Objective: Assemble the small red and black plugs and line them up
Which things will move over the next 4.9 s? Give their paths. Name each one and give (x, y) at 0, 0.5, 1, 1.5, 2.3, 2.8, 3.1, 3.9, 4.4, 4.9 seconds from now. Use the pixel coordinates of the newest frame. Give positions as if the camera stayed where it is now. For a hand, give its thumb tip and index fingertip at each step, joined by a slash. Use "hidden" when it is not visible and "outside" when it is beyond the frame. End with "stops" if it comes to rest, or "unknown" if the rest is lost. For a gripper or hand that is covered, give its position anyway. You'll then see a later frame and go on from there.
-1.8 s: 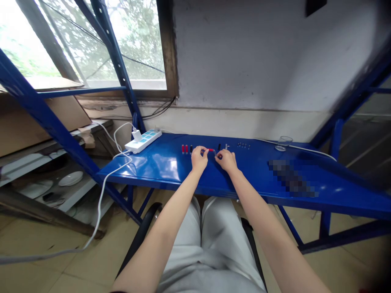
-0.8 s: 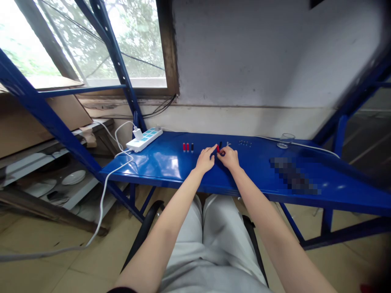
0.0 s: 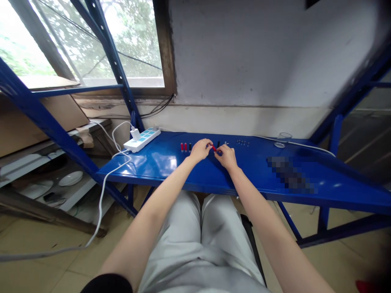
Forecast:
red plug sleeve: (214, 149) (200, 144) (195, 148) stops
black plug sleeve: (219, 143) (219, 143) (219, 143) (219, 143) (217, 145) (215, 145) (207, 147) (208, 149) (212, 150) (215, 151)
silvery plug insert: (225, 143) (225, 143) (225, 143) (225, 143) (225, 143) (225, 143) (226, 144) (222, 145) (220, 148) (219, 150)
left hand: (211, 147)/(213, 145) (197, 140)/(199, 141) (193, 144)/(194, 144) (193, 146)/(195, 145) (218, 147)/(220, 136) (215, 146)/(217, 145) (210, 148)/(210, 147) (209, 151)/(209, 150) (209, 152)/(210, 150) (213, 152)/(213, 150)
right hand: (216, 151)/(217, 153) (214, 151)/(213, 150) (215, 151)/(214, 151) (217, 150)/(215, 150) (229, 153)/(229, 147) (222, 150)/(224, 145) (220, 148)/(223, 145) (230, 142)/(227, 145) (226, 144)/(223, 147) (222, 146)/(219, 149)

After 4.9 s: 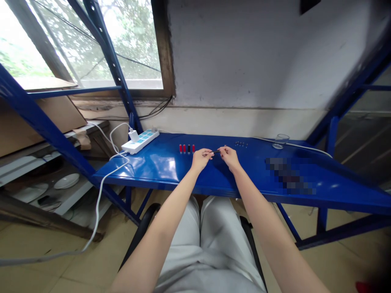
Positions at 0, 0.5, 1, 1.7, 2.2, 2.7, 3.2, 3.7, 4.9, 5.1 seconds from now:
black plug sleeve: (213, 152) (213, 150) (200, 148) (200, 148) (199, 147) (199, 147) (199, 147) (199, 147) (199, 148) (201, 145)
silvery plug insert: (218, 151) (218, 149) (200, 153) (199, 152) (199, 153) hidden hidden hidden hidden hidden
left hand: (212, 153)/(211, 152) (215, 149)/(215, 148) (199, 146)/(202, 146) (196, 146)/(201, 146) (199, 148)/(204, 143) (206, 149)/(207, 154) (203, 151)/(204, 158) (203, 151)/(204, 158) (186, 145)/(191, 151) (194, 146)/(193, 144)
right hand: (221, 147)/(218, 151) (221, 146)/(219, 151) (221, 149)/(219, 151) (220, 150)/(219, 151) (221, 150)/(219, 151) (220, 150)/(218, 151) (219, 151)/(217, 153) (219, 151)/(217, 153) (197, 152)/(199, 152) (200, 149)/(201, 150)

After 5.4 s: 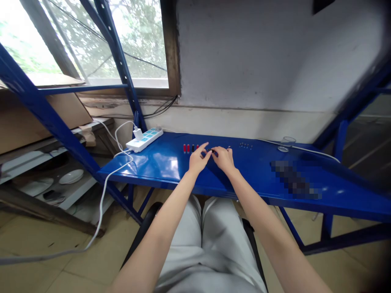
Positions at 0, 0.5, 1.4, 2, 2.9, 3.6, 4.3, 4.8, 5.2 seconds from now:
left hand: (210, 152)/(207, 144) (210, 153)/(210, 150) (211, 152)/(211, 153) (207, 150)/(208, 158) (208, 151)/(208, 150) (206, 148)/(205, 158) (208, 151)/(209, 150) (205, 150)/(206, 157) (203, 148)/(204, 155)
right hand: (213, 152)/(211, 151) (220, 151)/(217, 147) (222, 147)/(219, 158) (219, 148)/(217, 159) (217, 147)/(218, 154) (215, 148)/(216, 155) (218, 147)/(218, 155) (217, 148)/(217, 155) (215, 149)/(215, 152)

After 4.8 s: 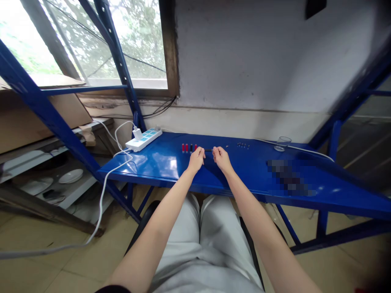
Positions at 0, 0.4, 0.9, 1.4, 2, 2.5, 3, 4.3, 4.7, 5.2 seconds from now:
black plug sleeve: (206, 151) (203, 150) (203, 152) (196, 148) (206, 152) (212, 151) (223, 145) stops
silvery plug insert: (210, 151) (208, 149) (207, 152) (206, 149) (209, 147) hidden hidden hidden (227, 147) (227, 148)
left hand: (203, 149)/(204, 156) (200, 147)/(202, 154) (201, 147)/(202, 154) (191, 143)/(195, 147) (206, 149)/(208, 150) (204, 148)/(207, 147) (203, 150)/(207, 150) (197, 147)/(201, 149) stops
right hand: (214, 147)/(215, 154) (212, 148)/(212, 151) (212, 148)/(211, 156) (210, 149)/(210, 156) (206, 155)/(207, 156) (210, 154)/(214, 156) (222, 148)/(223, 149) (224, 151)/(225, 150) (228, 152)/(233, 147) (223, 152)/(227, 152)

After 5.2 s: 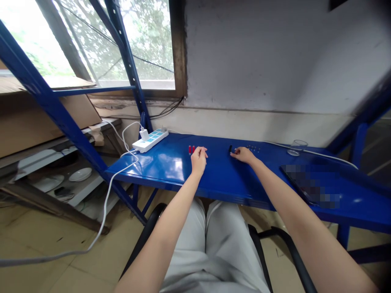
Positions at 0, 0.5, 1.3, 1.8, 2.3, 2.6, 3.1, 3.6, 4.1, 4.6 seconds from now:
red plug sleeve: (203, 149) (203, 149) (203, 149) (203, 149) (203, 149) (203, 151) (217, 148) (217, 152) (220, 154) (211, 150)
left hand: (203, 149)/(207, 151) (204, 149)/(207, 151) (203, 149)/(207, 151) (194, 147)/(198, 149) (190, 147)/(194, 149) (191, 147)/(194, 149) (211, 151)/(210, 144) (215, 154)/(215, 151) (216, 153)/(216, 153) (207, 146)/(208, 153)
right hand: (231, 155)/(235, 155) (238, 152)/(237, 152) (234, 153)/(235, 152) (236, 154)/(238, 151) (210, 159)/(210, 157) (201, 156)/(203, 155) (215, 153)/(217, 154) (222, 154)/(222, 151) (226, 149)/(223, 158) (222, 152)/(220, 154)

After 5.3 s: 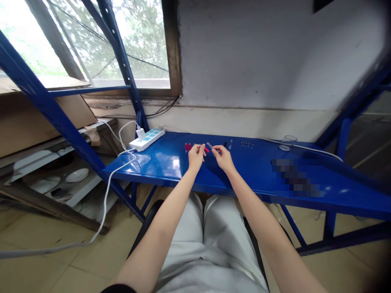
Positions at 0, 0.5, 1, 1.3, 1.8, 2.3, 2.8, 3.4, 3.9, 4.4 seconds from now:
red plug sleeve: (206, 150) (208, 152) (209, 152) (221, 150) (227, 147) (226, 146) (226, 147) (225, 147) (225, 147) hidden
silvery plug insert: (210, 146) (211, 148) hidden hidden hidden hidden hidden (230, 147) (230, 146) hidden
left hand: (203, 144)/(204, 150) (208, 147)/(208, 150) (206, 148)/(207, 149) (207, 150)/(207, 150) (208, 152)/(209, 152) (208, 152)/(209, 152) (208, 152)/(209, 153) (201, 149)/(202, 148) (185, 148)/(187, 145) (198, 153)/(193, 141)
right hand: (213, 150)/(212, 150) (208, 154)/(209, 155) (207, 155)/(209, 156) (220, 152)/(222, 153) (226, 150)/(228, 150) (225, 150)/(226, 150) (224, 150)/(226, 150) (229, 150)/(231, 152) (228, 151)/(232, 152) (223, 149)/(221, 150)

